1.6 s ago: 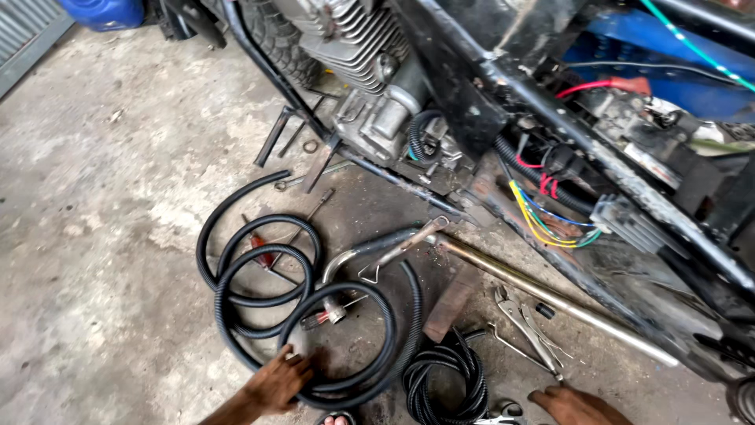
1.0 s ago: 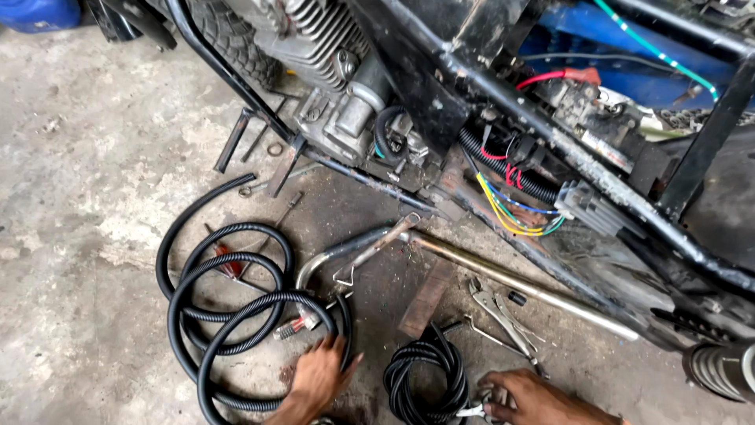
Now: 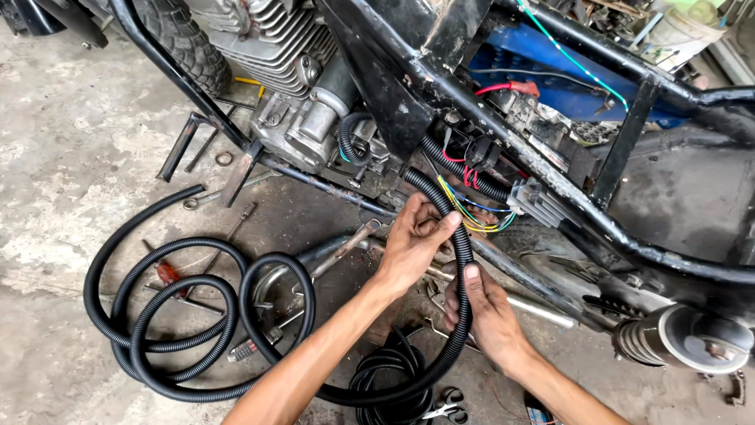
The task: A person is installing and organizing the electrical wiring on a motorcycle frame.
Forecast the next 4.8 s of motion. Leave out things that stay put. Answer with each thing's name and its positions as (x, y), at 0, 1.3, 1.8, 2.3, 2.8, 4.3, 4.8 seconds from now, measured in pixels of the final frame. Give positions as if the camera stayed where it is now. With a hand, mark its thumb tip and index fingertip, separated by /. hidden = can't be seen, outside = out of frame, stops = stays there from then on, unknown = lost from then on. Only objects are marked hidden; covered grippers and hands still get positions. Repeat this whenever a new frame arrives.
thick black corrugated conduit: (242, 325) (196, 332) (200, 309) stops
bundle of thin black corrugated conduit: (392, 384) (392, 384) (422, 373) (463, 315) (469, 320) (460, 335) (463, 351)
left hand: (458, 217)/(445, 210) (361, 356)/(336, 353) (406, 376)/(380, 352) (448, 190)/(456, 177) (446, 187)/(452, 176) (447, 232)/(445, 221) (456, 252)/(444, 253)
right hand: (468, 271)/(458, 283) (434, 357)/(434, 356) (438, 322)/(431, 318) (461, 231)/(450, 229) (461, 220)/(439, 249) (463, 244)/(442, 267) (467, 267)/(454, 279)

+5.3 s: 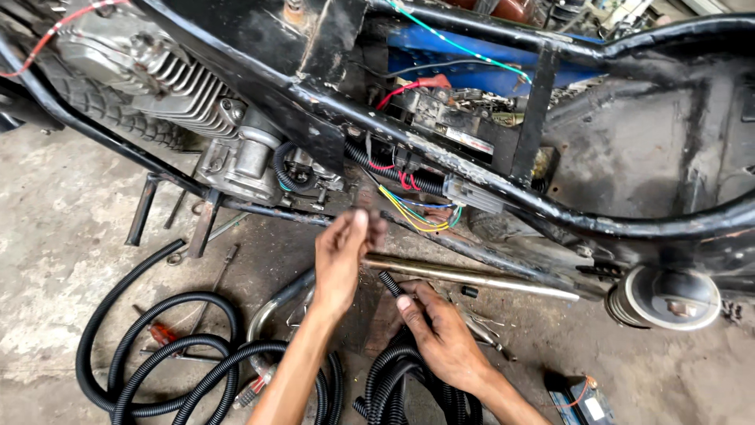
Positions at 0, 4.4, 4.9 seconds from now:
thin red and orange wires: (53, 32) outside outside
left hand: (365, 221)/(377, 219) outside outside

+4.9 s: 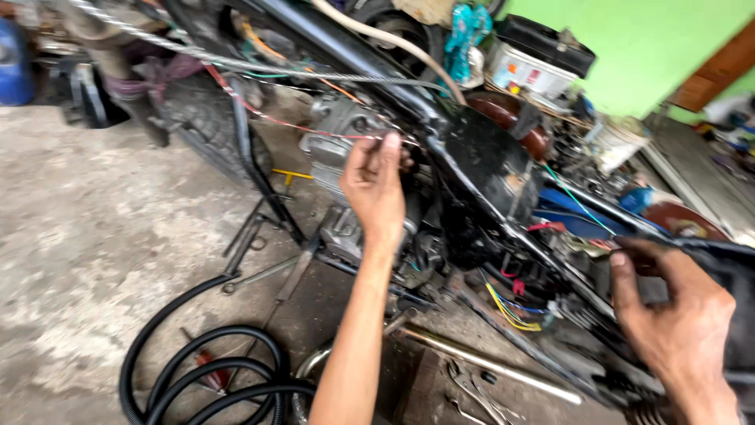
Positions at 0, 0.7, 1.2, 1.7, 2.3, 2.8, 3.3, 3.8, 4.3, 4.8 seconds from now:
thin red and orange wires: (336, 133) (353, 132) (342, 128) (332, 136) (320, 146) (292, 87) (291, 51) (291, 79) (292, 68) (294, 57)
left hand: (393, 140)/(388, 137) (402, 140)/(400, 137) (401, 139)/(400, 137) (409, 139)/(390, 134) (381, 146)/(387, 132) (276, 89)/(276, 84) (272, 47)/(265, 46) (247, 61)/(255, 85) (272, 52)/(264, 69) (270, 39)/(260, 51)
right hand: (615, 259)/(619, 242) (621, 273)/(623, 263) (553, 272)/(559, 256) (523, 266)/(532, 241) (405, 178)/(402, 143) (389, 145)/(401, 142) (388, 141)/(402, 136) (379, 145)/(399, 142) stops

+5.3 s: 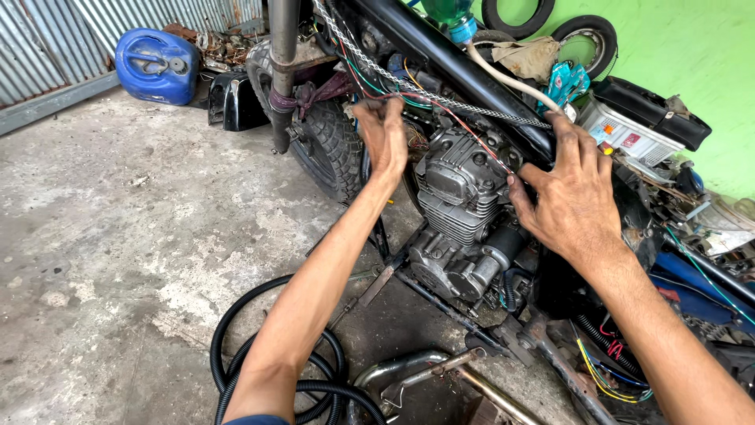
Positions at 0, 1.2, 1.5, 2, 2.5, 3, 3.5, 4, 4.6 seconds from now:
thin red and orange wires: (442, 109) (442, 113) (445, 128) (440, 130) (425, 119) (409, 124) (406, 107) (411, 95) (424, 81)
left hand: (400, 101)/(384, 107) (418, 107)/(418, 101) (437, 118)/(428, 125) (444, 125)/(430, 133) (445, 133)/(437, 138) (409, 158)/(411, 152) (383, 99)/(390, 115) (415, 119)/(406, 134) (423, 122)/(417, 57)
right hand: (511, 183)/(526, 179) (512, 178)/(532, 178) (509, 176)/(526, 166) (477, 172)/(459, 161) (452, 153)/(441, 134) (463, 145)/(450, 118) (454, 145)/(448, 113) (458, 125)/(450, 100) (458, 104)/(455, 115)

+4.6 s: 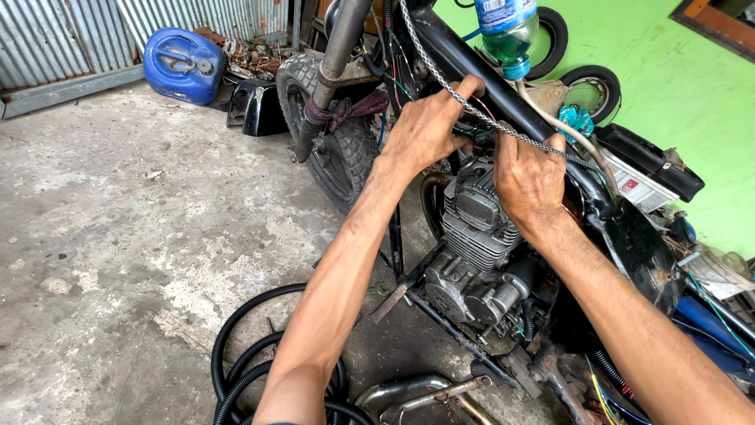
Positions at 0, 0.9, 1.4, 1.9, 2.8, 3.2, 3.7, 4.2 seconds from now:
thin red and orange wires: (478, 109) (463, 131) (479, 142) (486, 142) (483, 143) (483, 141) (494, 151) hidden
left hand: (469, 147)/(477, 86) (417, 98)/(409, 95) (419, 99)/(380, 88) (412, 97)/(436, 110) (413, 92)/(432, 105) (437, 106)/(438, 111) (459, 107)/(437, 124) (495, 316)/(468, 295)
right hand: (508, 134)/(504, 144) (500, 180)/(489, 157) (546, 210)/(539, 180) (542, 233)/(527, 194) (539, 227)/(526, 189) (531, 220)/(520, 189) (528, 226)/(532, 185) outside

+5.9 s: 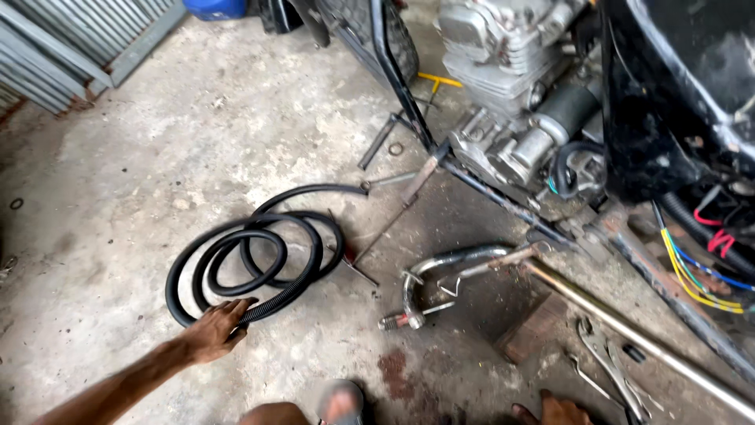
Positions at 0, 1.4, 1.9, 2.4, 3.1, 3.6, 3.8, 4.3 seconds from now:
thick black corrugated conduit: (254, 260) (377, 233) (399, 185) (362, 152) (295, 84) (296, 80) (299, 77) (292, 82)
left hand: (245, 330)/(257, 300) outside outside outside outside outside outside outside
right hand: (513, 405)/(544, 397) (432, 112)/(429, 127) (487, 30)/(472, 66) outside/(455, 15) (483, 8)/outside (506, 17)/(565, 19) (512, 15)/(574, 23) (505, 29)/(558, 33)

